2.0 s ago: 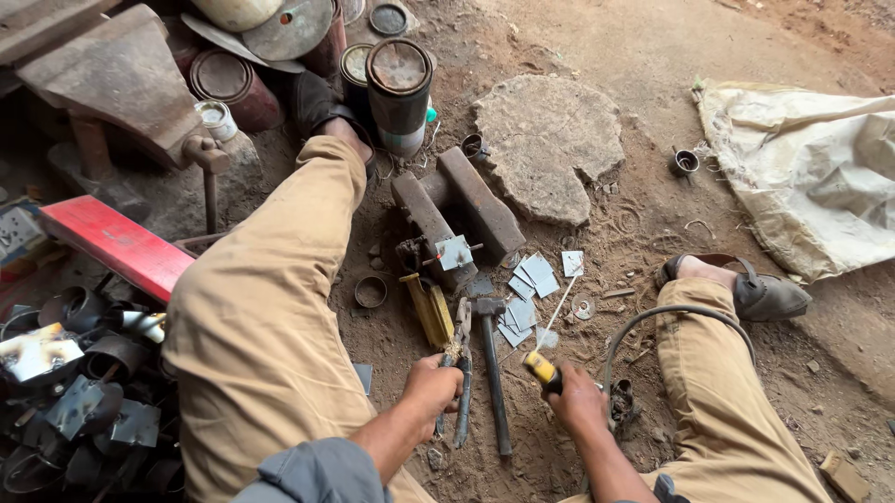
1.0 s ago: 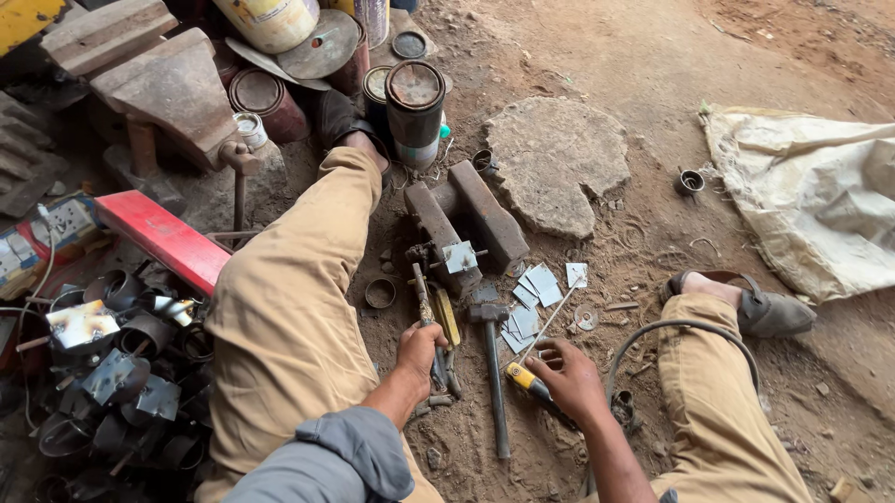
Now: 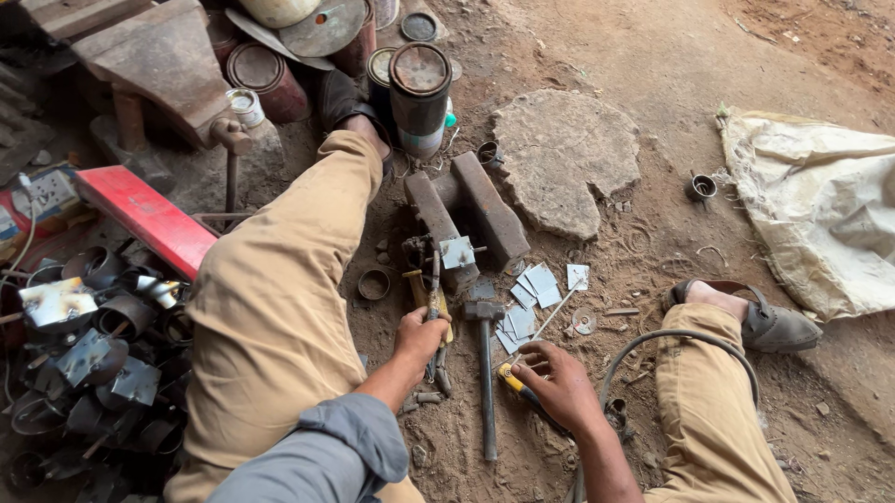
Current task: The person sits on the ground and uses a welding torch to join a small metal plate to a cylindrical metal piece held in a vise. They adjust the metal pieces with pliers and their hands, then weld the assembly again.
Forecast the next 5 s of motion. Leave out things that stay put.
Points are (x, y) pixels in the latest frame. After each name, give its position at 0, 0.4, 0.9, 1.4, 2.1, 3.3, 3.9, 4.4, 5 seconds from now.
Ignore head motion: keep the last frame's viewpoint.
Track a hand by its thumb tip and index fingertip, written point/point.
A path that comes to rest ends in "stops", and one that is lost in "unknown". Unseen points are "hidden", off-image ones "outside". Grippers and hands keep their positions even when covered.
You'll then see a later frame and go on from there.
metal pliers: (435, 307) (442, 294) (163, 318) outside outside (450, 349) (432, 340) (421, 334) (392, 348)
metal ring with welded square plate: (456, 254) (479, 232) (256, 143) (198, 444) (220, 457) hidden hidden hidden hidden
metal ring with cross rod: (489, 152) (489, 152) (489, 152) (489, 152) (489, 152) (489, 152) (488, 151) (526, 164) (536, 351)
left hand: (450, 322)/(455, 314) (476, 284)/(475, 292) (213, 344)/(228, 315) outside outside (466, 342)/(467, 342) (380, 112)/(366, 120) (375, 114)/(351, 124) (440, 354)/(404, 324)
right hand: (513, 369)/(523, 353) (521, 380)/(527, 361) (529, 364)/(541, 343) (537, 367)/(551, 348) (547, 382)/(552, 372) (552, 360)/(558, 347) (502, 174)/(516, 168) (545, 183)/(545, 195) (564, 378)/(559, 381)

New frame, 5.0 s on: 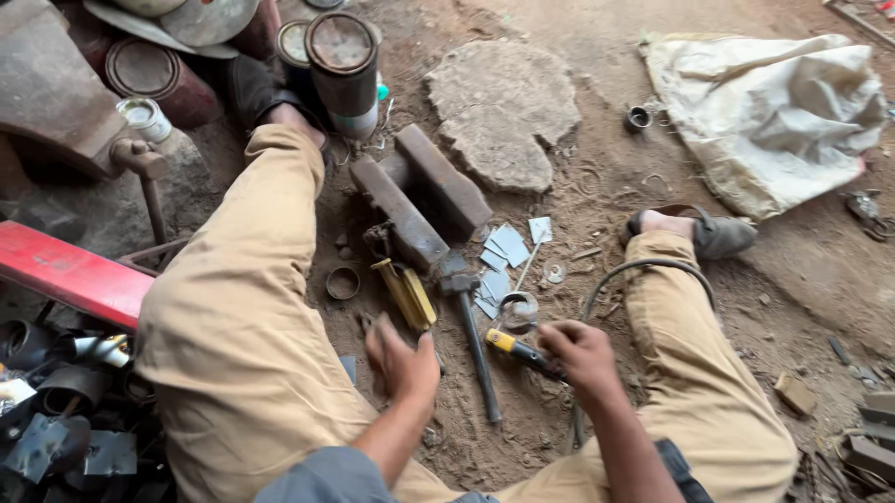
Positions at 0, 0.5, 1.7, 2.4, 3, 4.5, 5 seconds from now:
metal ring with cross rod: (517, 312) (482, 332) (465, 259) (464, 272) (493, 297) (504, 319) (506, 329)
square grey metal plate: hidden hidden (509, 256) (619, 235) (578, 304) (562, 335) (644, 363)
left hand: (424, 334)/(381, 313) (465, 345)/(461, 307) (450, 311)/(442, 277) (451, 302)/(442, 271) (472, 313)/(470, 279) (487, 335)/(483, 296) (485, 345)/(486, 299)
right hand: (546, 328)/(541, 332) (517, 336)/(509, 336) (500, 263)/(528, 262) (626, 250)/(624, 250) (567, 323)/(556, 332) (579, 379)/(571, 370) (650, 380)/(648, 360)

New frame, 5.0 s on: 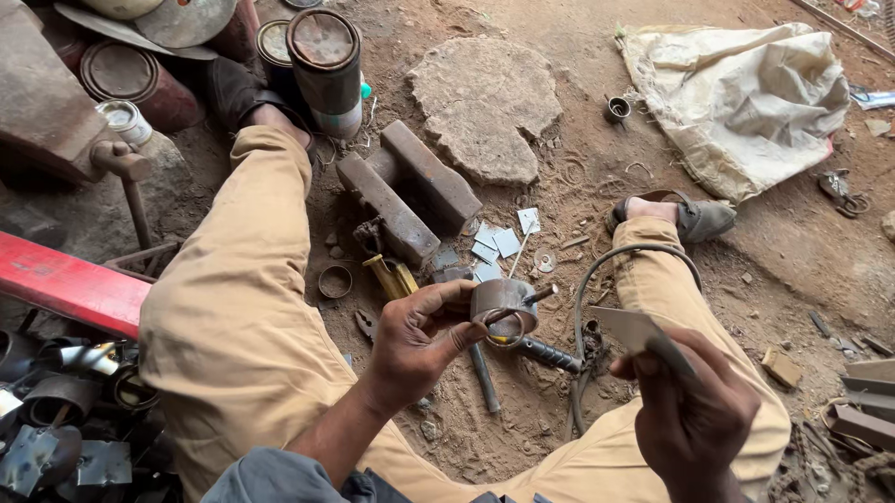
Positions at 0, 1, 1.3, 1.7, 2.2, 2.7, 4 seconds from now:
square grey metal plate: (638, 340) (575, 316) (571, 318) (736, 313) (685, 327) (658, 344) (611, 336)
left hand: (482, 332)/(481, 287) (487, 338)/(491, 303) (484, 336)/(483, 299) (478, 336)/(474, 298) (476, 340)/(468, 298) stops
right hand: (645, 356)/(641, 337) (608, 339)/(620, 355) (622, 355)/(614, 341) (623, 365)/(616, 363) (582, 364)/(584, 384) (643, 365)/(628, 373) (606, 362)/(604, 369)

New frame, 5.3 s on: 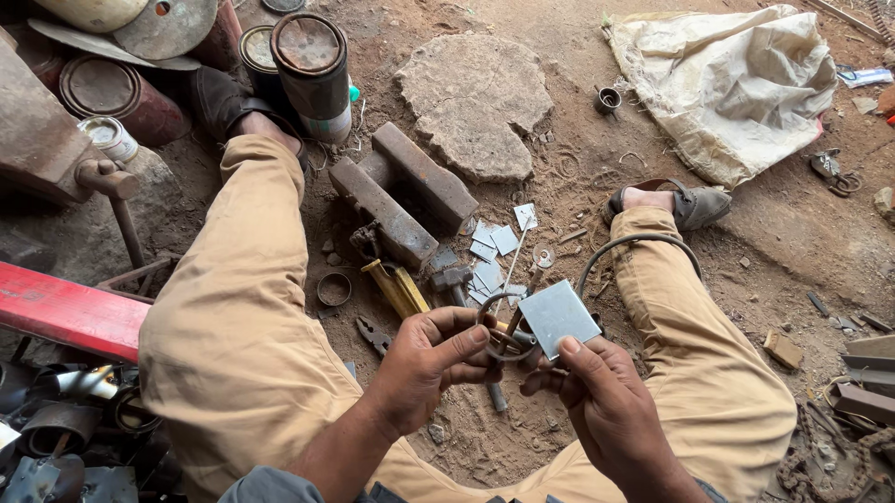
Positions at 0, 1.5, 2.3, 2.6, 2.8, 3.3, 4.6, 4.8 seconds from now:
metal ring with cross rod: (508, 327) (502, 315) (498, 311) (489, 314) (493, 313) (499, 318) (490, 375) (486, 374)
square grey metal plate: (559, 320) (774, 349) (764, 366) (706, 347) (540, 334) (745, 318) (720, 316) (558, 352)
left hand: (480, 329)/(495, 325) (495, 349)/(480, 306) (497, 350)/(477, 311) (494, 348)/(476, 311) (499, 350)/(483, 308) (498, 351)/(484, 316) (489, 340)/(516, 344) (484, 339)/(515, 347)
right hand: (574, 345)/(547, 354) (689, 370)/(669, 367) (671, 378)/(655, 369) (638, 407)/(631, 394) (572, 380)/(573, 389) (584, 389)/(592, 376) (710, 351)/(692, 340) (617, 381)/(625, 367)

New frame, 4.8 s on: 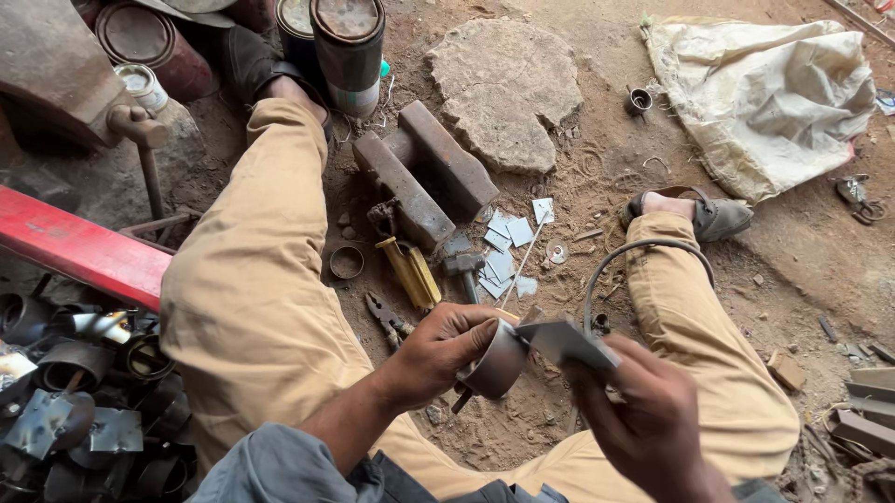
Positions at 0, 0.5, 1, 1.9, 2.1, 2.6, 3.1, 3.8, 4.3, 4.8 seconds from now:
metal ring with cross rod: (492, 359) (491, 356) (508, 346) (503, 328) (503, 328) (502, 331) (501, 339) (496, 361) (474, 299) (476, 300)
square grey metal plate: (568, 344) (675, 329) (751, 345) (560, 340) (551, 341) (552, 339) (611, 336) (606, 338) (513, 324) (471, 374)
left hand: (494, 324)/(523, 336) (498, 323)/(525, 346) (506, 332)/(524, 311) (503, 327)/(509, 288) (501, 326)/(509, 290) (509, 332)/(512, 297) (498, 312)/(514, 304) (499, 328)/(513, 345) (467, 281)/(482, 280) (474, 293)/(469, 287)
right hand: (624, 378)/(634, 365) (646, 351)/(647, 336) (684, 360)/(676, 349) (566, 369)/(572, 358) (565, 370)/(570, 355) (564, 367)/(567, 352) (579, 362)/(572, 346) (573, 382)/(584, 389) (525, 342)/(530, 367) (484, 354)/(518, 278)

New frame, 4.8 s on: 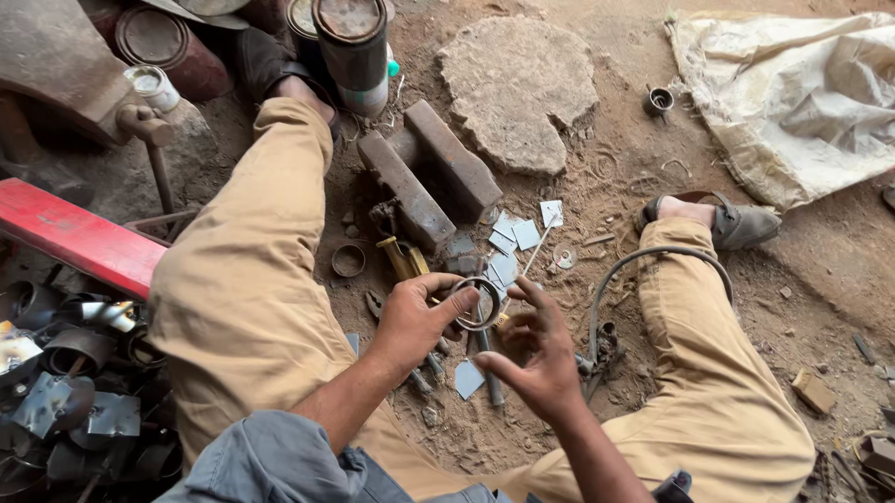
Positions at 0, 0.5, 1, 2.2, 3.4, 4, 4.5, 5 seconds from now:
metal ring with cross rod: (474, 303) (504, 308) (518, 305) (452, 221) (431, 209) stops
left hand: (472, 296)/(468, 289) (477, 294)/(487, 297) (496, 341)/(484, 296) (450, 421)/(448, 393) (453, 419)/(454, 371) (452, 413)/(443, 371) (471, 423)/(464, 378) (469, 424)/(462, 381)
right hand: (479, 358)/(518, 282) (494, 341)/(516, 288) (548, 324)/(506, 293) (449, 251)/(464, 201) (456, 254)/(489, 200) (535, 298)/(542, 282) (519, 309)/(527, 289) (498, 295)/(513, 278)

